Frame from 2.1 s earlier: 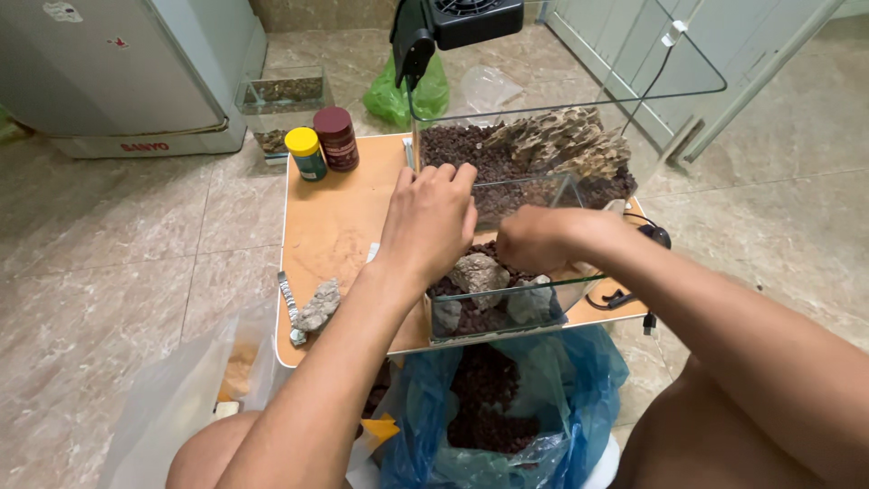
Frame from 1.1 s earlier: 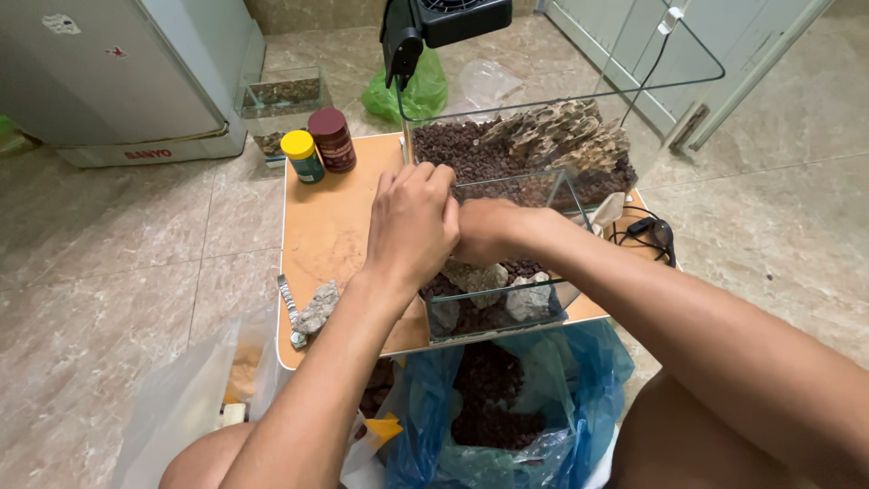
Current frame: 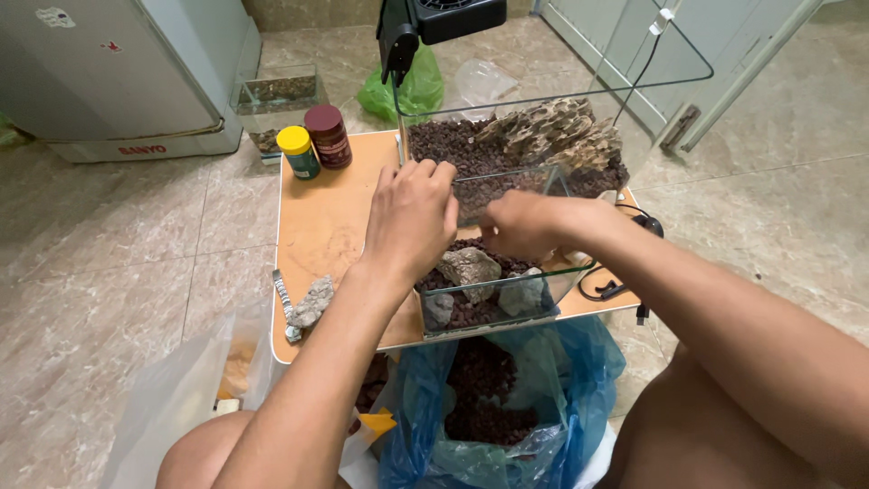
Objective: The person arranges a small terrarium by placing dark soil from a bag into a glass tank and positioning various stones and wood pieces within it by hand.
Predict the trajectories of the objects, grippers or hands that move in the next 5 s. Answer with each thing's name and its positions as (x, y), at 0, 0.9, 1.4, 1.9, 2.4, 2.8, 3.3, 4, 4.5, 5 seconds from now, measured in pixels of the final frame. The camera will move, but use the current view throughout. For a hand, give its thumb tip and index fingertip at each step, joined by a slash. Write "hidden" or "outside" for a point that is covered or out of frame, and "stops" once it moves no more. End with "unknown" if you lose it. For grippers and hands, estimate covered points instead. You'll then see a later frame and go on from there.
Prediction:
left hand: (446, 192)/(451, 188) (449, 192)/(451, 188) (448, 192)/(450, 190) (447, 192)/(451, 189) (448, 194)/(452, 187) (424, 154)/(410, 184) (397, 188)/(411, 143) (487, 202)/(484, 210) (493, 237)/(480, 243) (493, 236)/(486, 245)
right hand: (489, 251)/(496, 252) (509, 252)/(513, 258) (489, 248)/(490, 259) (479, 235)/(475, 245) (490, 235)/(480, 245) (513, 162)/(500, 156) (590, 150)/(602, 163) (550, 216)/(534, 216) (516, 221)/(502, 233) (498, 237)/(500, 242)

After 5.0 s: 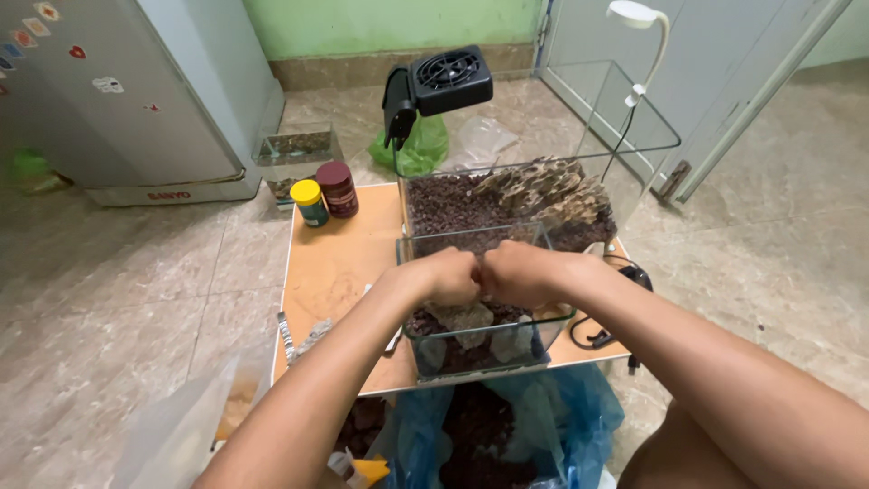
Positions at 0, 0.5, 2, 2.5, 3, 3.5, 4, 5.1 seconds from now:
left hand: (484, 289)/(480, 297) (470, 247)/(478, 248) (448, 225)/(450, 226) (462, 236)/(460, 241) (475, 256)/(463, 268) (467, 259)/(461, 273) (459, 269)/(454, 281) (440, 249)/(441, 257)
right hand: (490, 289)/(493, 294) (480, 295)/(479, 304) (456, 297)/(441, 305) (473, 307)/(474, 309) (479, 308)/(492, 308) (492, 306)/(498, 315) (496, 302)/(500, 307) (452, 298)/(457, 301)

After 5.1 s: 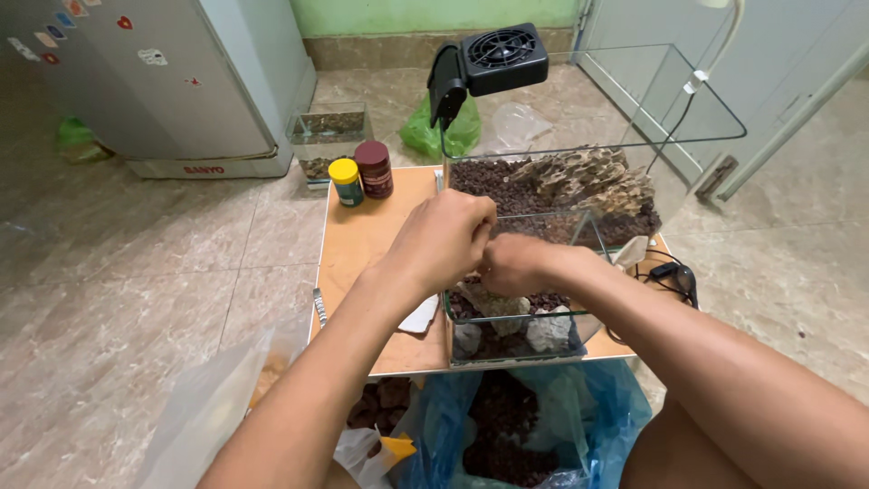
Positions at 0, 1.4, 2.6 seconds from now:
left hand: (483, 228)/(483, 236) (471, 245)/(444, 261) (390, 288)/(377, 289)
right hand: (486, 280)/(490, 284) (513, 262)/(512, 256) (392, 288)/(400, 276)

